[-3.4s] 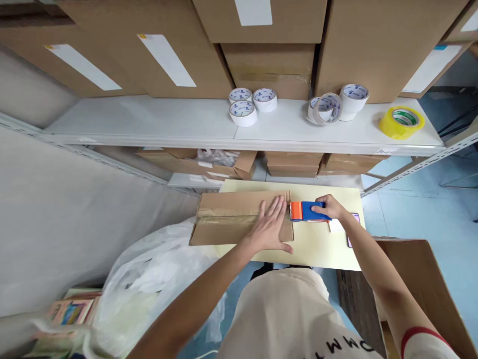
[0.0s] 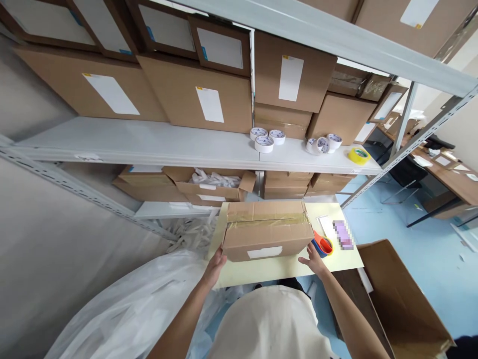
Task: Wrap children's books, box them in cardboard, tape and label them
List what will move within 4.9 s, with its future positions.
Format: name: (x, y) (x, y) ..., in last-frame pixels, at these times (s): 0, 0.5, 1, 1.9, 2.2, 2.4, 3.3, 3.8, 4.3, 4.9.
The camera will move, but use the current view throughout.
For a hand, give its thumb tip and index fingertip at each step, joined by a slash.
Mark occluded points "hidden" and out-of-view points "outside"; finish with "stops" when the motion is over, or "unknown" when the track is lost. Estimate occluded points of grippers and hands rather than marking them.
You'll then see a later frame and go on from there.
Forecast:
taped cardboard box: (267, 230) (268, 237) (268, 240) (264, 237) (259, 234) (255, 235) stops
orange and blue tape dispenser: (322, 245) (322, 245) (322, 245) (322, 245) (322, 245) (322, 245) (321, 240) (319, 237) (332, 242) (317, 284)
left hand: (228, 252)/(232, 244) (237, 251)/(233, 241) (238, 250)/(233, 240) (234, 249)/(226, 235) (233, 248)/(219, 233) (234, 248)/(217, 234) (249, 244)/(238, 223) (294, 236)/(286, 220) (319, 232)/(315, 235) (299, 239)/(293, 242)
right hand: (297, 258)/(301, 239) (299, 254)/(300, 244) (301, 254)/(303, 241) (300, 249)/(298, 239) (294, 242)/(292, 236) (292, 241)/(291, 235) (308, 255)/(310, 238) (318, 249)/(316, 235) (328, 250)/(320, 246) (311, 286)/(303, 294)

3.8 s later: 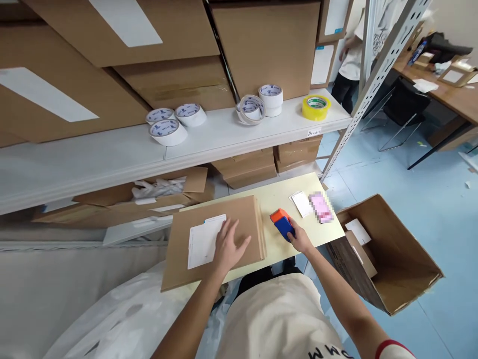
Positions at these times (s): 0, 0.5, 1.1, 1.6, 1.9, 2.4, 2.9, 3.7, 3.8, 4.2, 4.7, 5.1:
taped cardboard box: (214, 242) (215, 239) (215, 239) (215, 239) (221, 236) (230, 231) (230, 228) (227, 221) (226, 220) (225, 222) (228, 227) (230, 226)
orange and blue tape dispenser: (284, 225) (294, 232) (284, 277) (275, 283) (268, 278) (273, 204) (277, 238) (275, 210) (275, 207) (280, 265) (276, 242) (271, 205)
left hand: (249, 236)/(239, 219) (283, 220)/(279, 225) (265, 231)/(260, 235) (266, 251)/(267, 242) unknown
right hand: (290, 235)/(287, 219) (295, 239)/(289, 233) (282, 276)/(275, 285) (273, 281)/(268, 288) (274, 272)/(265, 280) (273, 207)/(276, 198) (285, 249)/(278, 228) unknown

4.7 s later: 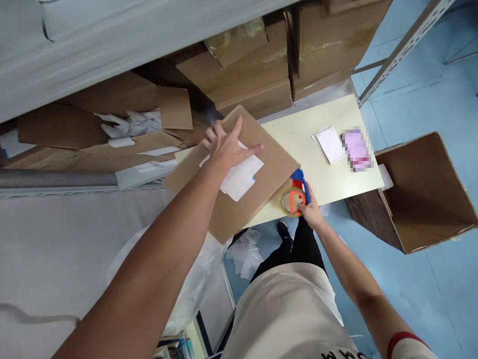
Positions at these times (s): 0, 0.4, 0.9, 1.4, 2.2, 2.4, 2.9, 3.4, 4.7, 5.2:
taped cardboard box: (233, 174) (236, 173) (236, 169) (234, 160) (226, 165) (227, 165) (227, 165) (228, 172) stops
orange and blue tape dispenser: (297, 193) (290, 146) (302, 240) (301, 173) (290, 142) (298, 155) (298, 210) (319, 191) outside outside
left hand: (259, 155)/(237, 118) (267, 168)/(250, 128) (270, 166)/(254, 128) (246, 161)/(217, 131) (284, 184)/(267, 150) unknown
right hand: (298, 203)/(303, 179) (297, 153)/(289, 133) (309, 249)/(301, 218) (304, 186)/(304, 162) (297, 148)/(287, 134) (305, 163)/(294, 145) (303, 219)/(290, 203) (331, 207)/(336, 176) outside (193, 5)/outside

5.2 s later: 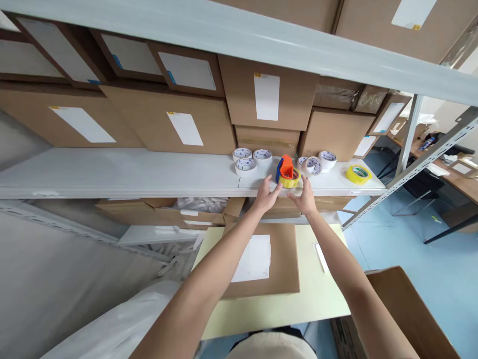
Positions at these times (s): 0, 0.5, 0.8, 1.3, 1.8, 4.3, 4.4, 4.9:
taped cardboard box: (258, 260) (258, 260) (258, 265) (256, 272) (249, 270) stops
white adhesive label: hidden hidden hidden hidden hidden (326, 242) (331, 249) (334, 250)
left hand: (280, 185)/(272, 176) (204, 293)/(209, 281) (211, 295)/(217, 279) (218, 263)/(220, 259) (265, 284)/(263, 255) (326, 257)/(308, 239) (326, 253)/(312, 233) (336, 249)/(342, 246)
right hand: (288, 194)/(300, 176) (298, 301)/(302, 274) (296, 293)/(299, 271) (293, 273)/(302, 249) (275, 291)/(281, 258) (331, 255)/(329, 257) (330, 255)/(328, 257) (328, 258)/(324, 260)

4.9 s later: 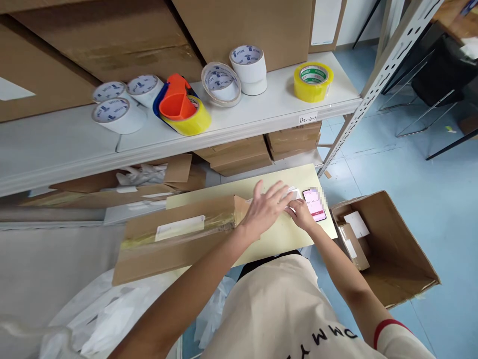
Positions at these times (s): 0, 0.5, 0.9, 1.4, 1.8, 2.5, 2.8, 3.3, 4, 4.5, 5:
white adhesive label: (278, 204) (265, 201) (265, 203) (267, 202) (271, 205) (265, 196) (262, 186) (268, 201) (138, 317) (122, 329) (104, 314)
white adhesive label: (293, 197) (285, 206) (283, 207) (283, 209) (284, 208) (281, 207) (294, 203) (293, 204) stops
left hand: (280, 202)/(291, 197) (282, 202)/(279, 212) (282, 201)/(281, 211) (283, 203)/(280, 211) (285, 203)/(280, 210) (274, 187)/(271, 192) (266, 176)/(265, 180) (251, 229)/(253, 206) outside/(134, 323) outside/(128, 336) (121, 341)/(156, 324)
right hand: (283, 208)/(283, 210) (283, 209)/(283, 212) (284, 208)/(283, 212) (284, 208)/(283, 211) (285, 205)/(284, 211) (287, 206)/(288, 198) (289, 213)/(290, 205) (269, 207)/(286, 189) (149, 327)/(135, 326) (134, 344)/(128, 334) (129, 342)/(133, 336)

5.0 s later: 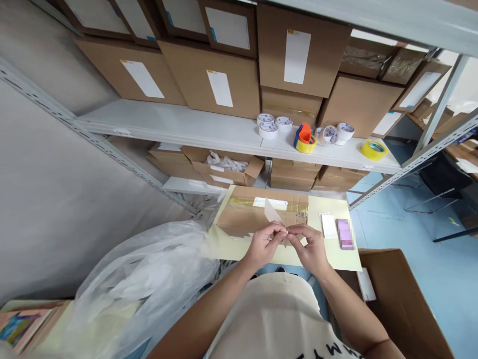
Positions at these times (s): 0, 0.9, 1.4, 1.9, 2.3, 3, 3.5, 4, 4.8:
white adhesive label: (275, 216) (272, 210) (272, 202) (294, 220) (268, 219) (267, 206) (268, 212) stops
white label backing paper: hidden (268, 205) (194, 185) (214, 160) hidden hidden hidden hidden hidden
left hand: (286, 231)/(285, 240) (273, 222)/(270, 229) (179, 194)/(177, 197) (217, 162)/(217, 163) (236, 206)/(234, 191) (248, 201)/(249, 208) (253, 208)/(251, 209) (253, 207)/(249, 201) (260, 219)/(265, 202)
right hand: (287, 235)/(283, 236) (284, 220)/(283, 223) (288, 208)/(292, 216) (298, 227)/(300, 232) (284, 219)/(287, 225) (279, 219)/(282, 212) (281, 216)/(280, 215) (279, 211)/(280, 211) (273, 222)/(280, 205)

